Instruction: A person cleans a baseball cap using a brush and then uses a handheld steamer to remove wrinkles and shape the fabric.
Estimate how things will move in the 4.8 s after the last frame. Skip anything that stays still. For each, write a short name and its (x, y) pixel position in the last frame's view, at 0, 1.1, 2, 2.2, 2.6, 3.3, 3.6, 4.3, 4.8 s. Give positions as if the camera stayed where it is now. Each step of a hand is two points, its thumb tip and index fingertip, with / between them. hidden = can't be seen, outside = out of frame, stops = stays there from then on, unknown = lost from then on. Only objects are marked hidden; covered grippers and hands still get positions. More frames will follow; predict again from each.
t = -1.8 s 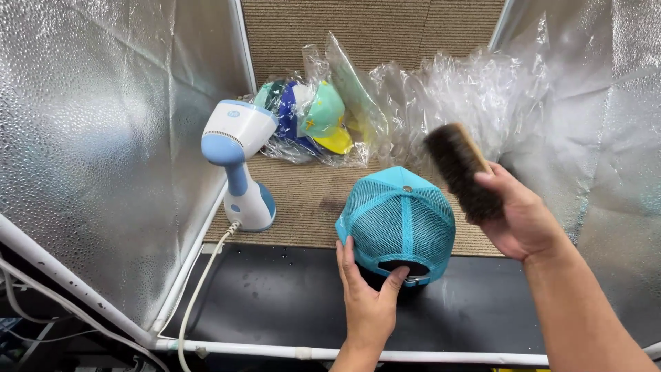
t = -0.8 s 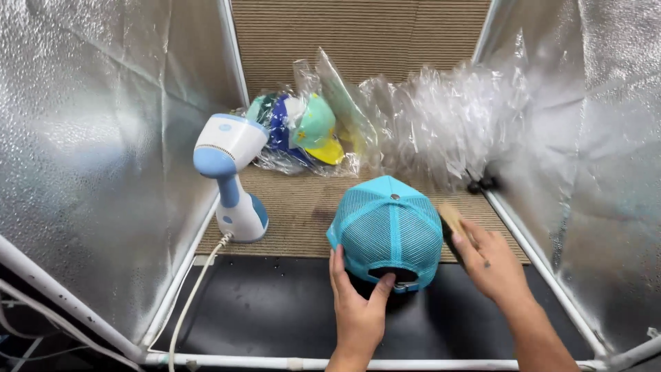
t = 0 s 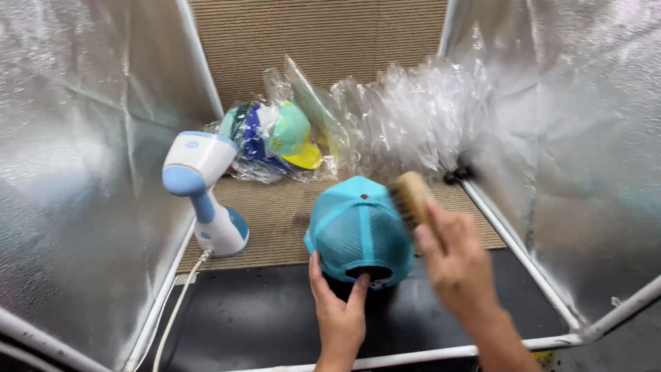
turquoise LA mesh baseball cap: (359, 231) (342, 226) (350, 229) (349, 228) (356, 235) (354, 232) (354, 233) (356, 233) (351, 251)
wooden bristle brush: (417, 210) (412, 240) (395, 188) (408, 210) (363, 205) (397, 211) (414, 255) (393, 190) (411, 233)
left hand: (363, 277)/(314, 254) (295, 239)/(294, 212) (311, 225)/(305, 197) (307, 197)/(312, 179) (322, 217)/(320, 200) (320, 218)/(320, 200) (318, 219)/(321, 201) (332, 268)/(304, 247) (309, 209)/(294, 192)
right hand: (423, 234)/(429, 202) (418, 249)/(422, 223) (404, 178)/(399, 172) (418, 210)/(418, 200) (385, 224)/(377, 216) (407, 215)/(409, 192) (416, 272)/(428, 252) (399, 177)/(384, 182) (419, 238)/(420, 227)

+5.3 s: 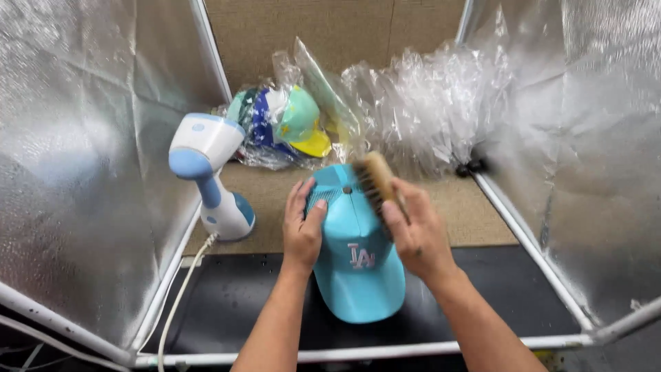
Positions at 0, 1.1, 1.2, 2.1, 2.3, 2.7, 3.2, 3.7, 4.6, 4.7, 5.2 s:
turquoise LA mesh baseball cap: (354, 241) (358, 249) (356, 242) (352, 236) (352, 232) (353, 240) (352, 239) (353, 238) (352, 238) (354, 240) (368, 252)
wooden bristle brush: (379, 191) (342, 173) (371, 163) (397, 176) (411, 220) (372, 182) (400, 199) (411, 220) (293, 194) (306, 176) (344, 167)
left hand: (320, 201)/(312, 177) (323, 202)/(301, 184) (327, 200)/(302, 180) (320, 194)/(313, 171) (319, 194)/(312, 171) (323, 194)/(316, 173) (320, 197)/(313, 175) (321, 194)/(314, 173) (309, 173)/(291, 183) (303, 170)/(300, 173) (347, 167)/(337, 162)
right hand: (386, 202)/(392, 178) (355, 179)/(346, 161) (379, 161)/(374, 154) (403, 171)/(401, 156) (420, 200)/(421, 192) (386, 192)/(380, 164) (411, 197)/(411, 180) (401, 201)/(398, 203) (367, 193)/(391, 172) (372, 193)/(393, 174) (397, 198)/(405, 181)

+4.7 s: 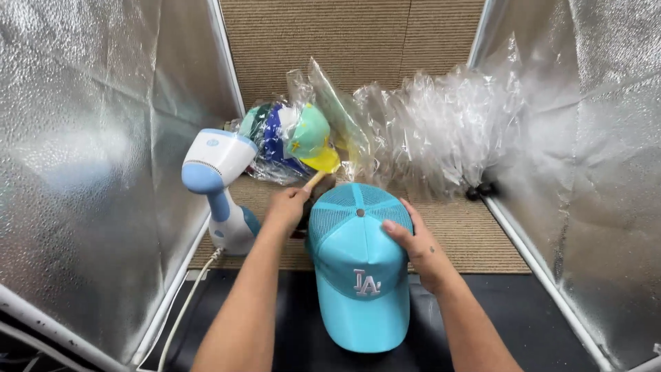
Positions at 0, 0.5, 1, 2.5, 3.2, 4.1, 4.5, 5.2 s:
turquoise LA mesh baseball cap: (360, 265) (374, 277) (373, 272) (371, 269) (372, 270) (372, 271) (371, 271) (370, 278)
wooden bristle brush: (312, 195) (351, 189) (308, 219) (311, 231) (308, 238) (350, 182) (318, 200) (364, 237)
left hand: (309, 190)/(306, 192) (354, 190)/(344, 184) (321, 206)/(311, 203) (314, 237)/(309, 242) (307, 244)/(299, 240) (349, 181)/(343, 178) (323, 198)/(310, 197) (365, 256)/(362, 220)
right hand: (379, 218)/(400, 197) (404, 223)/(412, 205) (409, 221)/(411, 204) (408, 223)/(411, 211) (413, 223)/(412, 209) (412, 221)/(412, 209) (410, 221)/(411, 207) (386, 259)/(378, 232)

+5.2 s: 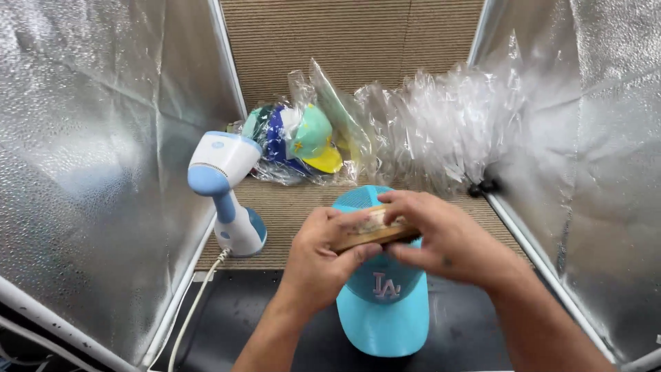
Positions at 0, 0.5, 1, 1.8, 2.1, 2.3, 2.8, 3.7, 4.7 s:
wooden bristle brush: (374, 230) (390, 182) (438, 214) (449, 231) (449, 240) (416, 213) (404, 180) (448, 212) (481, 271)
left hand: (375, 249)/(372, 213) (405, 272)/(394, 242) (406, 273)/(395, 243) (357, 195)/(362, 184) (356, 195)/(360, 183) (355, 195)/(359, 183) stops
right hand: (396, 252)/(388, 226) (394, 181)/(400, 181) (404, 200)/(417, 213) (458, 229)/(462, 210) (457, 241)/(456, 223) (426, 216)/(425, 193) (411, 180)/(400, 176) (457, 223)/(459, 198) (489, 303)/(495, 272)

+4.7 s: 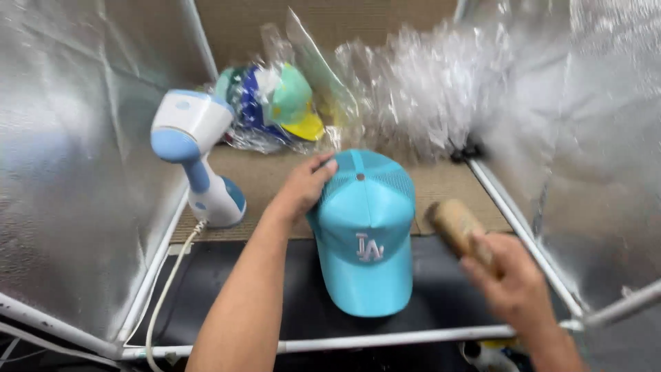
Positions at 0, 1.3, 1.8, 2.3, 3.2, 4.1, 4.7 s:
wooden bristle brush: (463, 236) (428, 198) (451, 176) (382, 149) (420, 165) (451, 202) (462, 197)
left hand: (335, 164)/(335, 153) (336, 164)/(334, 150) (338, 166)/(327, 154) (397, 222)/(386, 194) (397, 231)/(388, 208) (397, 233)/(388, 206) (345, 198)/(301, 185)
right hand: (470, 266)/(476, 236) (409, 177)/(403, 181) (441, 189)/(440, 171) (377, 172)/(360, 148) (419, 181)/(414, 160) (459, 199)/(459, 206) (393, 178)/(408, 175)

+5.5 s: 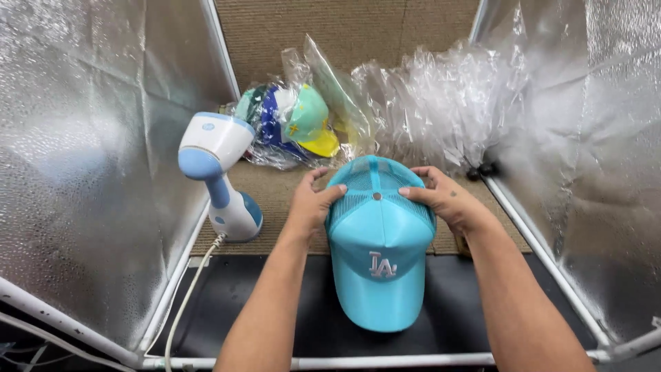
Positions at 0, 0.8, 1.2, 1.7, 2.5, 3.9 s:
turquoise LA mesh baseball cap: (379, 243) (364, 211) (364, 203) (366, 204) (364, 203) (377, 269)
left hand: (349, 187)/(325, 169) (335, 177)/(314, 188) (334, 173)/(308, 170) (339, 170)/(313, 160) (340, 165)/(315, 157) (391, 264)/(384, 241)
right hand: (400, 192)/(410, 172) (382, 169)/(402, 167) (386, 168)/(406, 155) (376, 169)/(396, 153) (379, 173)/(394, 148) (419, 223)/(413, 220)

